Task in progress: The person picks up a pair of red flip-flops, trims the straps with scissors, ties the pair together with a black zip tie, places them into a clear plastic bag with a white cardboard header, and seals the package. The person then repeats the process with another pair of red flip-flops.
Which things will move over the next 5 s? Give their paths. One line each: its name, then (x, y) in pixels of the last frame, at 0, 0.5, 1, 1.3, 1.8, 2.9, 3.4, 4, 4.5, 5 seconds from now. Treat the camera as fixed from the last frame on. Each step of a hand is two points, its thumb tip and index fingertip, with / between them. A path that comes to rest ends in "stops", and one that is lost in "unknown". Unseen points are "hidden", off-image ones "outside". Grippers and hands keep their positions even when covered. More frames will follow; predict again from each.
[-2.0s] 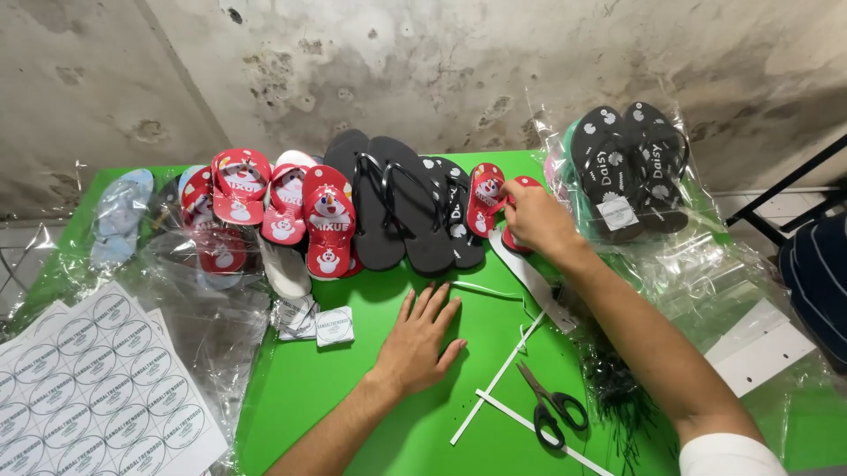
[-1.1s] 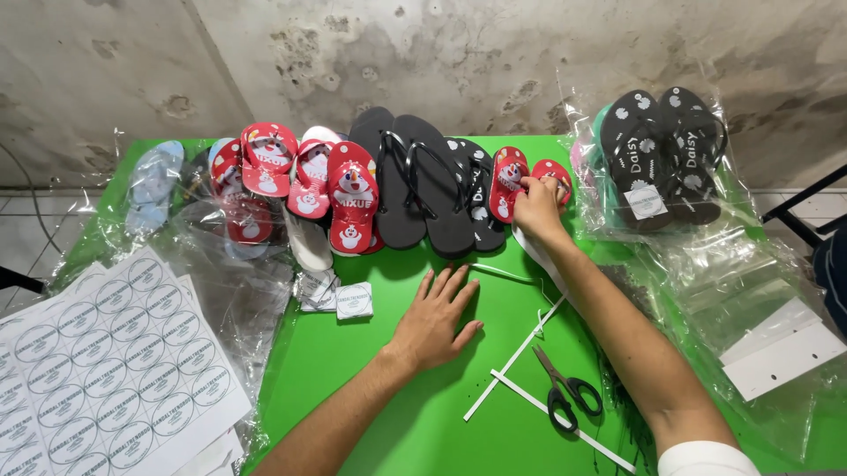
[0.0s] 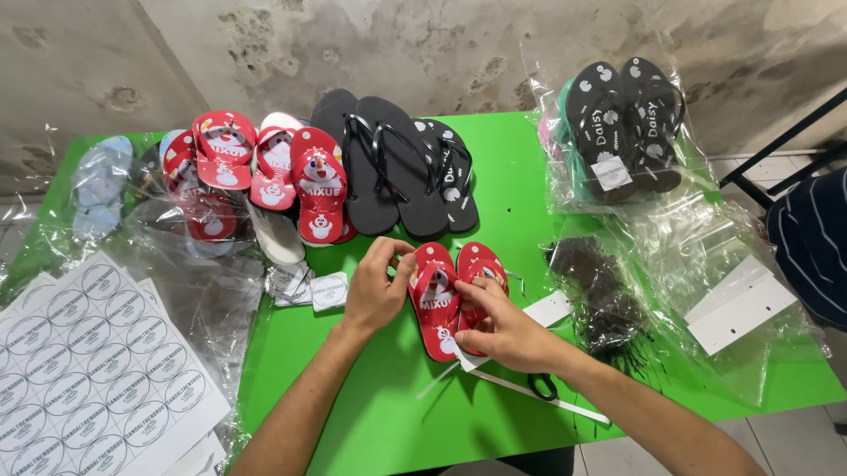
red flip-flop (left foot): (435, 301) (438, 300) (400, 270) (388, 263) (414, 283) (434, 298) (434, 290) (427, 279) (422, 275) (418, 275)
black-handled scissors: (540, 381) (540, 381) (540, 381) (540, 381) (540, 381) (540, 381) (540, 381) (540, 381) (547, 378) (574, 377)
left hand: (412, 253)/(412, 252) (422, 286)/(428, 265) (419, 264)/(409, 243) (407, 259)/(413, 232) (427, 274)/(420, 242) (413, 281)/(442, 265) (409, 282)/(435, 259) (404, 285)/(424, 249) (397, 282)/(413, 242) (394, 282)/(411, 240)
right hand: (456, 342)/(454, 284) (474, 334)/(462, 295) (540, 372)/(542, 346) (539, 375)/(542, 350) (485, 309)/(478, 250) (443, 336)/(444, 242) (484, 285)/(476, 270) (539, 382)/(546, 348) (558, 404)/(550, 365) (594, 400)/(574, 382)

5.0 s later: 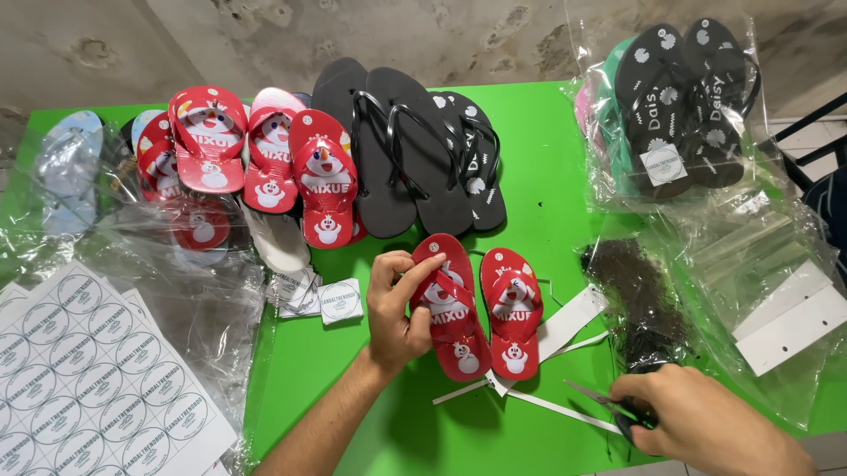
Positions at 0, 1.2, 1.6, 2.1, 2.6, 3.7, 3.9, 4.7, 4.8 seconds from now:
red flip-flop (left foot): (450, 308) (455, 330) stops
black-handled scissors: (614, 405) (515, 317) (513, 317) (511, 321) (519, 319) (511, 324) stops
left hand: (418, 304)/(437, 256) (417, 314)/(445, 268) (416, 315)/(444, 268) (417, 316)/(441, 268) (417, 314)/(441, 269) (426, 320)/(445, 276) stops
right hand: (637, 434)/(613, 408) (518, 341)/(520, 306) (516, 337)/(521, 307) (510, 345)/(517, 316) (517, 338)/(525, 310) (510, 350)/(519, 322) stops

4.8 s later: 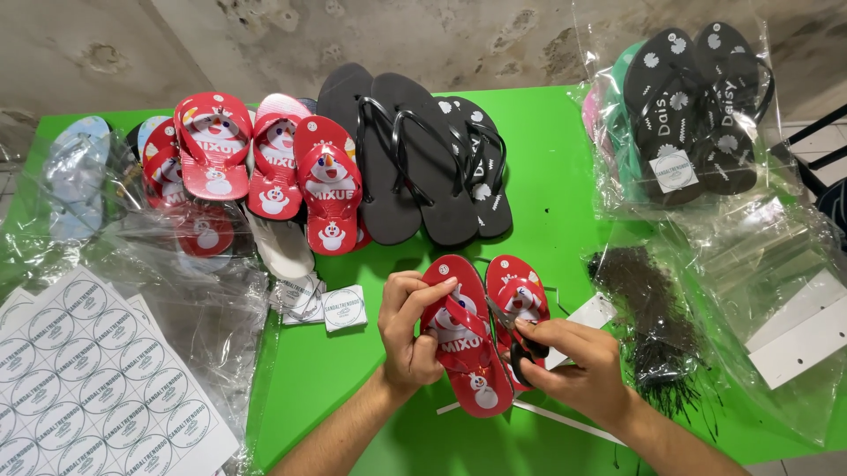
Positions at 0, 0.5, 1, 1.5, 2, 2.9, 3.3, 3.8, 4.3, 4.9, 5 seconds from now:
red flip-flop (left foot): (464, 336) (463, 336) (460, 328) (454, 321) stops
black-handled scissors: (517, 336) (521, 334) (553, 320) (587, 357) (585, 377) stops
clear packet of black ties: (646, 311) (646, 311) (646, 311) (646, 311) (646, 311) (646, 311) (646, 311) (666, 361) (637, 285) stops
left hand: (428, 329)/(450, 285) (426, 327)/(450, 284) (425, 323)/(445, 278) (430, 307)/(450, 271) (436, 305)/(446, 271) (454, 316)/(462, 284) (446, 311)/(460, 283) (449, 311)/(465, 290) (453, 316)/(473, 293) (463, 318)/(481, 301) (464, 317)/(482, 302)
right hand: (521, 359)/(524, 329) (526, 357)/(531, 327) (545, 335)/(553, 309) (592, 383)/(594, 346) (586, 396)/(588, 393) (657, 417)/(672, 430) (669, 407)/(671, 415) (743, 399)/(733, 412) (685, 338)/(682, 336) outside/(608, 471) (611, 471)/(614, 468)

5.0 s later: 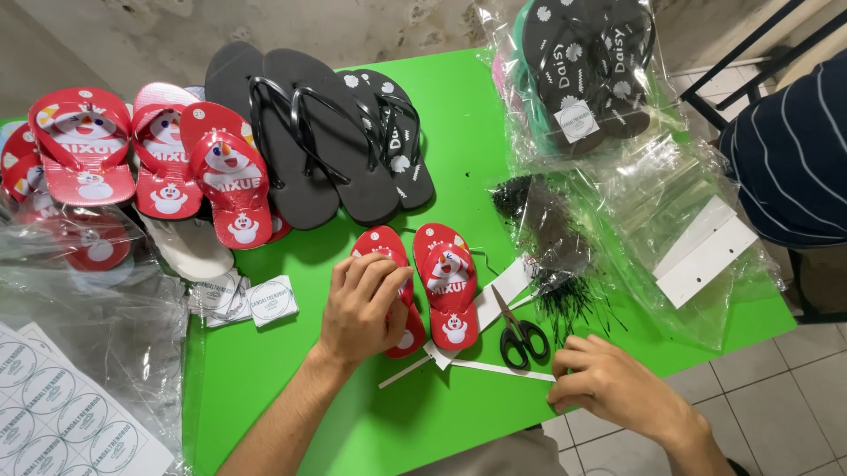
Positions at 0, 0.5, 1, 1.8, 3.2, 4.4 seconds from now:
thin black zip tie: (556, 381) (597, 345) (506, 283) (490, 272) (443, 287) (433, 285)
left hand: (392, 291)/(407, 274) (389, 294)/(392, 292) (396, 297)/(396, 296) (400, 286)/(394, 280) (402, 274)/(397, 276) (427, 300)/(434, 294)
right hand: (550, 410)/(552, 407) (643, 344)/(635, 342) (519, 271)/(515, 272) (498, 271)/(501, 276) (452, 294)/(451, 281) (446, 295)/(441, 279)

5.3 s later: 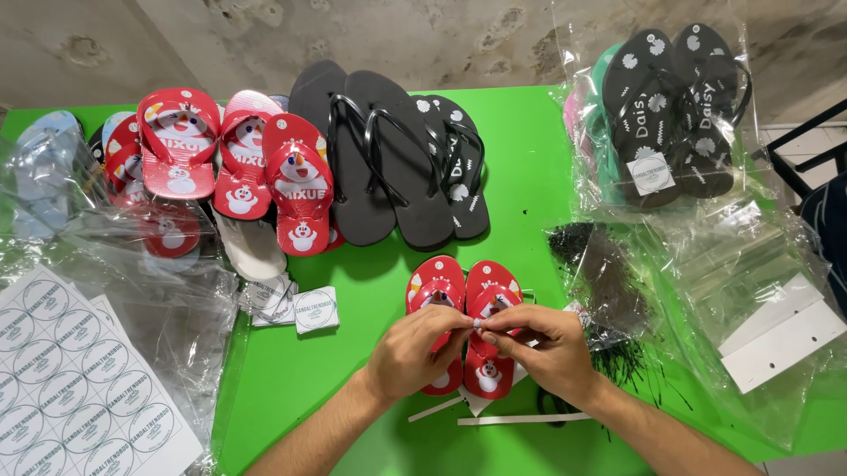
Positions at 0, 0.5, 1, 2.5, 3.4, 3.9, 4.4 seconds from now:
clear plastic bag with white header: (744, 311) (744, 311) (744, 311) (744, 311) (753, 312) (824, 332) (845, 282)
left hand: (467, 329)/(469, 323) (474, 339)/(455, 345) (473, 339)/(448, 354) (455, 344)/(460, 346) (441, 320)/(444, 335) (447, 326)/(448, 340) (449, 336)/(457, 341)
right hand: (487, 341)/(486, 323) (484, 343)/(483, 327) (487, 344)/(486, 330) (518, 325)/(516, 299) (749, 340)/(833, 347) (841, 346)/outside outside

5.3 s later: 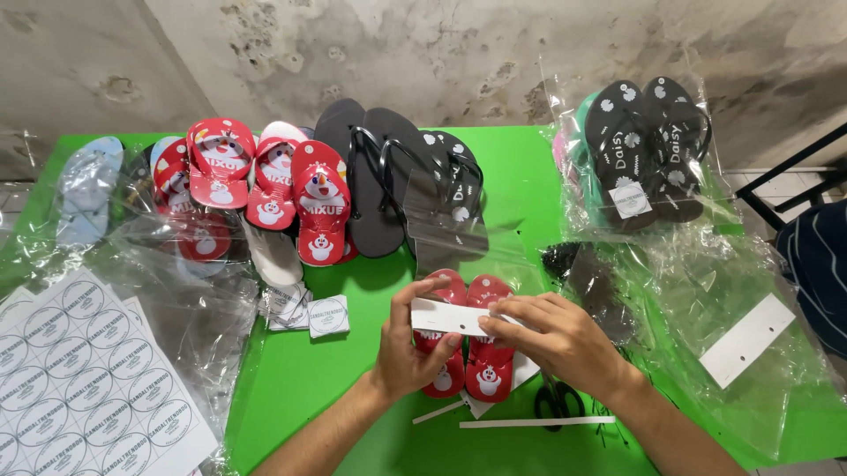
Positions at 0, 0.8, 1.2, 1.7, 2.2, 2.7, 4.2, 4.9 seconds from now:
red flip-flop (left foot): (441, 336) (441, 336) (441, 336) (441, 336) (441, 336) (441, 336) (506, 407) (493, 369)
red flip-flop (right foot): (490, 341) (490, 341) (490, 341) (490, 341) (490, 341) (491, 342) (544, 353) (539, 343)
clear plastic bag with white header: (466, 271) (469, 260) (471, 255) (485, 249) (487, 244) (488, 241) (470, 248) (473, 260)
left hand: (457, 333)/(433, 284) (448, 334)/(437, 274) (450, 319)/(434, 278) (458, 315)/(452, 311) (443, 301)/(444, 303) (446, 301)/(447, 296) (454, 312)/(456, 304) (456, 322)/(463, 318)
right hand: (501, 339)/(484, 318) (517, 324)/(510, 309) (521, 317)/(510, 307) (510, 315)/(509, 299) (500, 334)/(499, 321) (465, 361)/(461, 330) (537, 462)/(518, 376) (503, 405)/(507, 343)

